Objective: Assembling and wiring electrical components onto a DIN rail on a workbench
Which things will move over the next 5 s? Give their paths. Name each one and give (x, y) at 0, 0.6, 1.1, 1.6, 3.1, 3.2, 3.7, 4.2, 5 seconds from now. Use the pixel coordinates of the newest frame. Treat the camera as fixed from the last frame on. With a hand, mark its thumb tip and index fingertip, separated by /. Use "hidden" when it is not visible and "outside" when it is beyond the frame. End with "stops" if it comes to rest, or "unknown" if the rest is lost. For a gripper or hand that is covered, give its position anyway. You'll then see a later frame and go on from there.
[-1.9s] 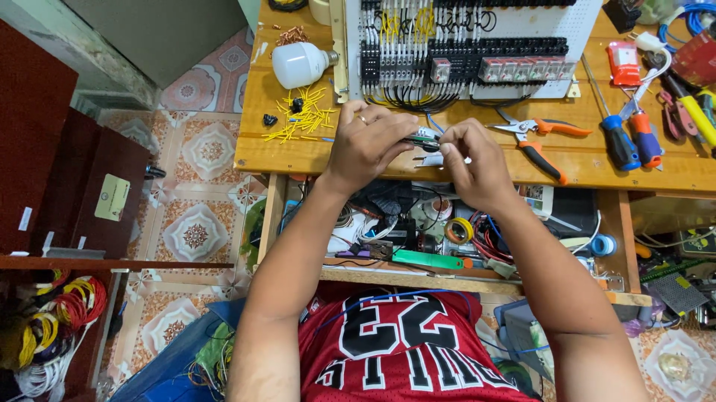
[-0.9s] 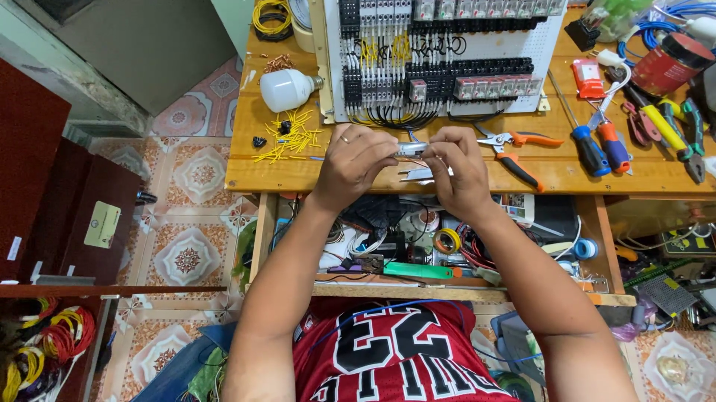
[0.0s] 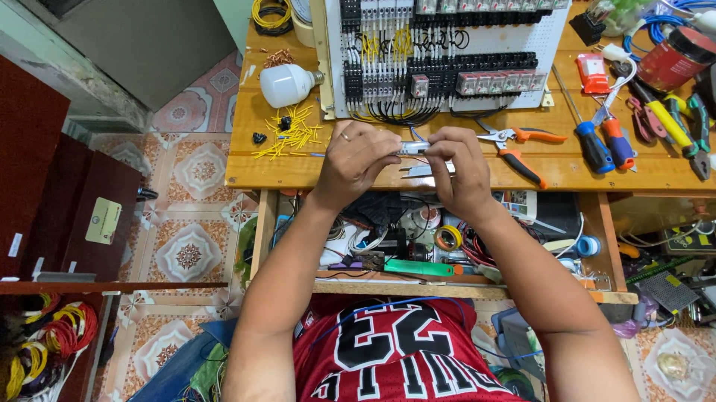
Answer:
silver utility knife handle: (412, 147) (410, 148) (412, 147) (413, 148) (418, 136) (422, 134) (430, 129) (430, 132) (417, 118)
left hand: (403, 158)/(402, 147) (402, 158)/(401, 148) (404, 158)/(403, 148) (404, 158)/(403, 149) (411, 146)/(410, 131) (415, 145)/(414, 130) (435, 146)/(427, 131) (429, 143)/(425, 142) (362, 114)/(353, 101)
right hand: (430, 152)/(429, 152) (430, 151)/(431, 151) (430, 151)/(434, 152) (433, 153)/(437, 150) (439, 151)/(442, 128) (441, 150)/(443, 127) (444, 146)/(452, 125) (440, 148)/(447, 129) (462, 125)/(463, 106)

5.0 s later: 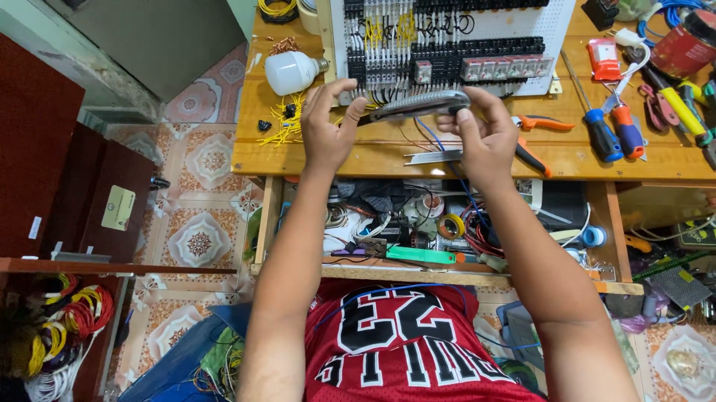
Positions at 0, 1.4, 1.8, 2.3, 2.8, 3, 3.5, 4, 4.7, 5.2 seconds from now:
silver utility knife handle: (420, 104) (404, 117) (411, 113) (394, 115) (422, 91) (433, 74) (419, 77) (398, 97) (421, 98) (433, 89)
black knife blade: (367, 118) (333, 99) (353, 86) (350, 73) (353, 65) (354, 62) (358, 33) (335, 70) hidden hidden
left hand: (364, 99)/(357, 87) (332, 102)/(342, 93) (348, 95)/(368, 97) (364, 100)/(369, 98) (383, 84)/(397, 75) (388, 69)/(400, 66) (382, 66)/(398, 44) (370, 81)/(366, 85) (391, 99)/(390, 78) (422, 81)/(419, 64)
right hand: (466, 112)/(467, 91) (452, 134)/(460, 122) (453, 131)/(459, 129) (418, 141)/(422, 142) (453, 116)/(461, 100) (472, 97)/(477, 80) (459, 103)/(457, 91) (433, 123)/(430, 109) (453, 116)/(452, 96) (437, 124)/(430, 107)

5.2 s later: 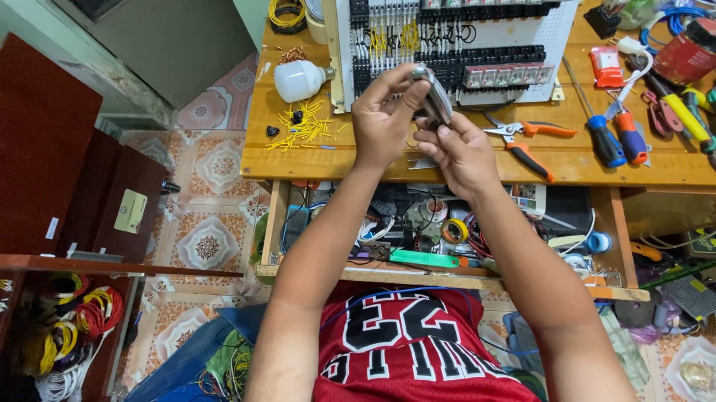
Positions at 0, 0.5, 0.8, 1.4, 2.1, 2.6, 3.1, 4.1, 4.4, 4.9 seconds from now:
silver utility knife handle: (434, 94) (397, 100) (393, 104) (385, 104) (372, 138) (385, 158) (383, 146) (404, 158) (403, 158) (387, 148)
black knife blade: hidden (411, 116) (411, 121) (416, 121) (448, 130) (441, 133) (441, 133) (413, 117) (420, 120) (400, 110)
left hand: (422, 87)/(419, 70) (373, 83)/(368, 78) (368, 86)/(361, 81) (358, 84)/(355, 85) (361, 104)/(378, 100) (381, 132)/(405, 143) (374, 117)/(395, 122) (432, 128)/(424, 124) (433, 131)/(424, 126) (412, 116)/(403, 120)
right hand: (438, 128)/(432, 112) (439, 130)/(432, 120) (439, 131)/(435, 128) (441, 132)/(442, 126) (469, 131)/(469, 123) (464, 137)/(461, 129) (465, 137)/(461, 126) (444, 130)/(442, 120) (446, 125)/(448, 117) (455, 123)/(452, 117)

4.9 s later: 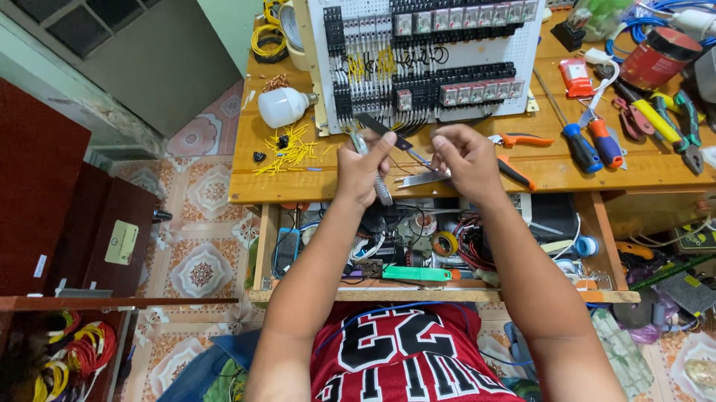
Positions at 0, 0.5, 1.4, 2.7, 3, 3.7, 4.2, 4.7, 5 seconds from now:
silver utility knife handle: (373, 168) (371, 167) (371, 161) (325, 135) (325, 135) (351, 144) stops
black knife blade: (383, 131) (384, 131) (390, 134) (399, 156) (398, 157) (395, 168) (395, 165) hidden hidden
left hand: (394, 135)/(386, 139) (395, 139)/(385, 141) (400, 145)/(389, 142) (301, 118)/(297, 117) (303, 119)/(298, 118) (337, 126)/(331, 124) (338, 130)/(332, 129) (336, 133)/(328, 132) (335, 134)/(327, 132)
right hand: (436, 139)/(433, 134) (416, 167)/(409, 155) (414, 166)/(410, 162) (430, 169)/(428, 170) (429, 171)/(426, 171) (410, 175)/(410, 173) (403, 169)/(400, 165) stops

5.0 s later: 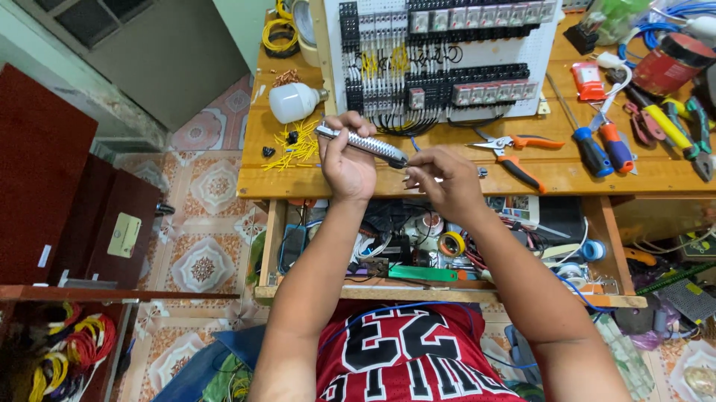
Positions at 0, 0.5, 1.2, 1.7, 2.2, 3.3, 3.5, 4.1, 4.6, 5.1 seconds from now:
right hand: (409, 168)/(407, 163) (403, 165)/(406, 162) (401, 166)/(400, 166) (405, 166)/(403, 167) (404, 168)/(402, 172) (407, 171)/(401, 177) stops

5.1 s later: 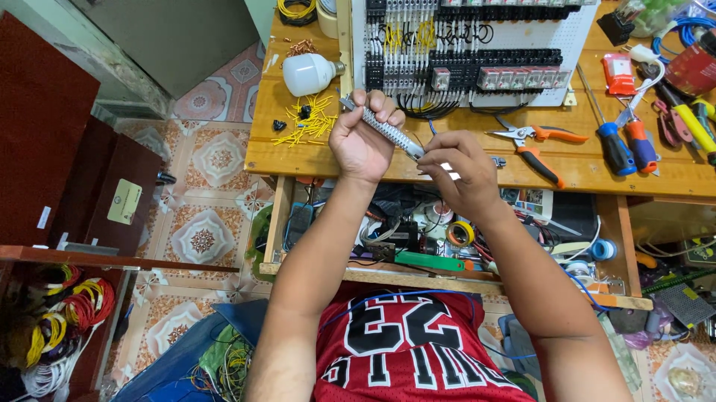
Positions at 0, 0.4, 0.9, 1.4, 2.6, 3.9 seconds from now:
silver utility knife handle: (386, 128) (384, 133) (381, 134) (405, 113) (381, 94) (380, 94)
left hand: (362, 109)/(359, 103) (357, 114)/(355, 107) (350, 117)/(353, 110) (396, 114)/(420, 88) (364, 94)/(382, 74) (362, 92)/(378, 75)
right hand: (421, 161)/(421, 160) (417, 166)/(419, 163) (414, 164)/(416, 149) (441, 148)/(446, 130) (487, 172)/(488, 161) (473, 166)/(473, 155)

